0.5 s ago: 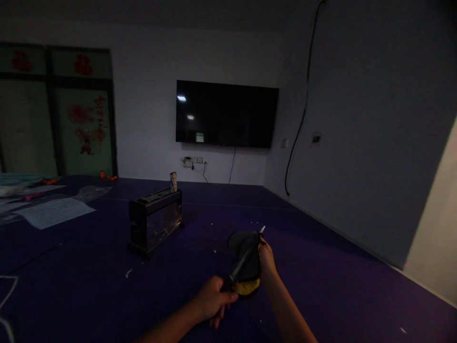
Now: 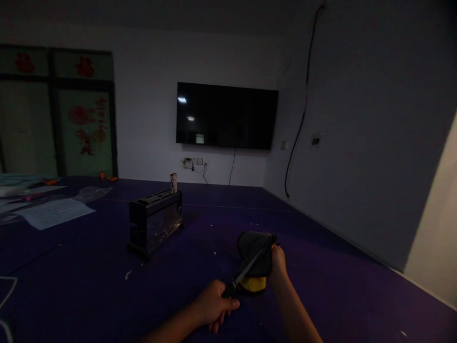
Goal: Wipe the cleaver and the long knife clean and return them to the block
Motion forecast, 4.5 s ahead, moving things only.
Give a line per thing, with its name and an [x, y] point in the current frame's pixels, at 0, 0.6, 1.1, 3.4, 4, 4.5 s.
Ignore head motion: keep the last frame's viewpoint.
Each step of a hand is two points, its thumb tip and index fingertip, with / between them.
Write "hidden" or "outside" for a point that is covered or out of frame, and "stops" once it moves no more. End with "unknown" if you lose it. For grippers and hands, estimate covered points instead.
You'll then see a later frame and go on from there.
gray and yellow cloth: [249, 264] [251, 264] [252, 263] hidden [259, 261] [259, 262]

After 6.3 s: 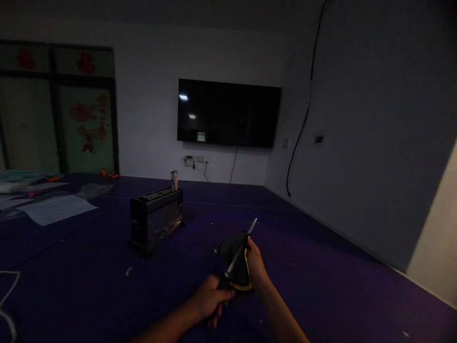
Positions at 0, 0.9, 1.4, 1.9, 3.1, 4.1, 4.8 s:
long knife with black handle: [235, 261] [229, 257] [226, 249] [220, 243] stops
gray and yellow cloth: [239, 263] [232, 266] [229, 271] hidden [232, 276] stops
left hand: [235, 291]/[227, 302] [232, 284]/[226, 296] [228, 280]/[225, 291] [222, 266]/[221, 273] [219, 262]/[219, 272] [220, 264]/[216, 270] [217, 261]/[216, 262]
right hand: [246, 237]/[240, 243] [234, 243]/[230, 249] [225, 250]/[224, 260] unknown

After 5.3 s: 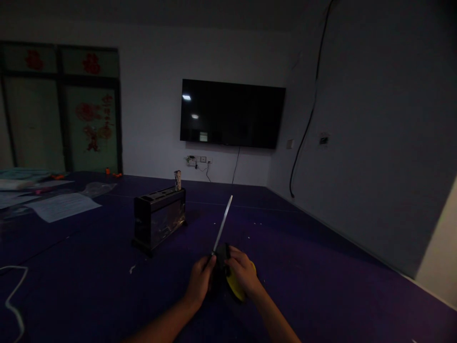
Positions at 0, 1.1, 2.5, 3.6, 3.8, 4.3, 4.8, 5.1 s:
right hand: [227, 260]/[228, 269] [227, 261]/[227, 270] [227, 260]/[223, 266] [227, 259]/[226, 268] [228, 258]/[226, 268] [229, 257]/[223, 263] stops

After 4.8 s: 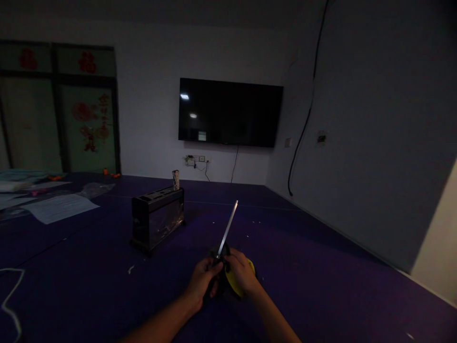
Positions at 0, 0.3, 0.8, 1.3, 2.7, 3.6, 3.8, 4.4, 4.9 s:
long knife with black handle: [224, 243] [219, 241] [220, 243] [221, 243] [128, 162] [141, 162] [151, 161] [170, 172] [164, 179]
left hand: [222, 262]/[219, 268] [218, 258]/[217, 267] [220, 260]/[217, 269] [220, 261]/[216, 269] [111, 152]/[114, 155] [130, 151]/[135, 155] [145, 145]/[149, 152] [170, 176]/[170, 184] [167, 190]/[176, 189]
right hand: [226, 255]/[219, 258] [226, 255]/[222, 260] [226, 256]/[220, 259] [225, 257]/[221, 262] [231, 258]/[231, 270] [230, 259]/[231, 270] [230, 259]/[230, 270] [228, 266]/[226, 273] [225, 273]/[225, 279]

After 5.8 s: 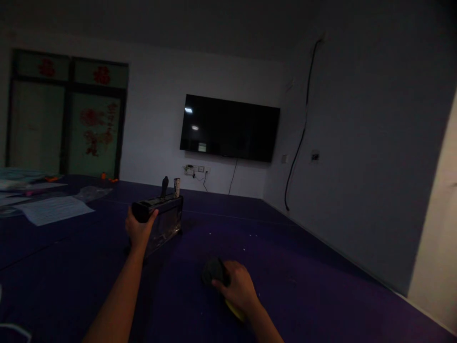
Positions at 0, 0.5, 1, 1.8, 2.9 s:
long knife with black handle: [165, 187] [165, 187] [188, 180] [247, 190] [283, 207]
black knife block: [158, 224] [170, 221] [182, 219] [241, 233] [283, 246]
right hand: [214, 281]/[220, 273] [220, 274]/[219, 253] [223, 242]/[235, 223] [265, 226]/[268, 219] [286, 236]/[317, 244]

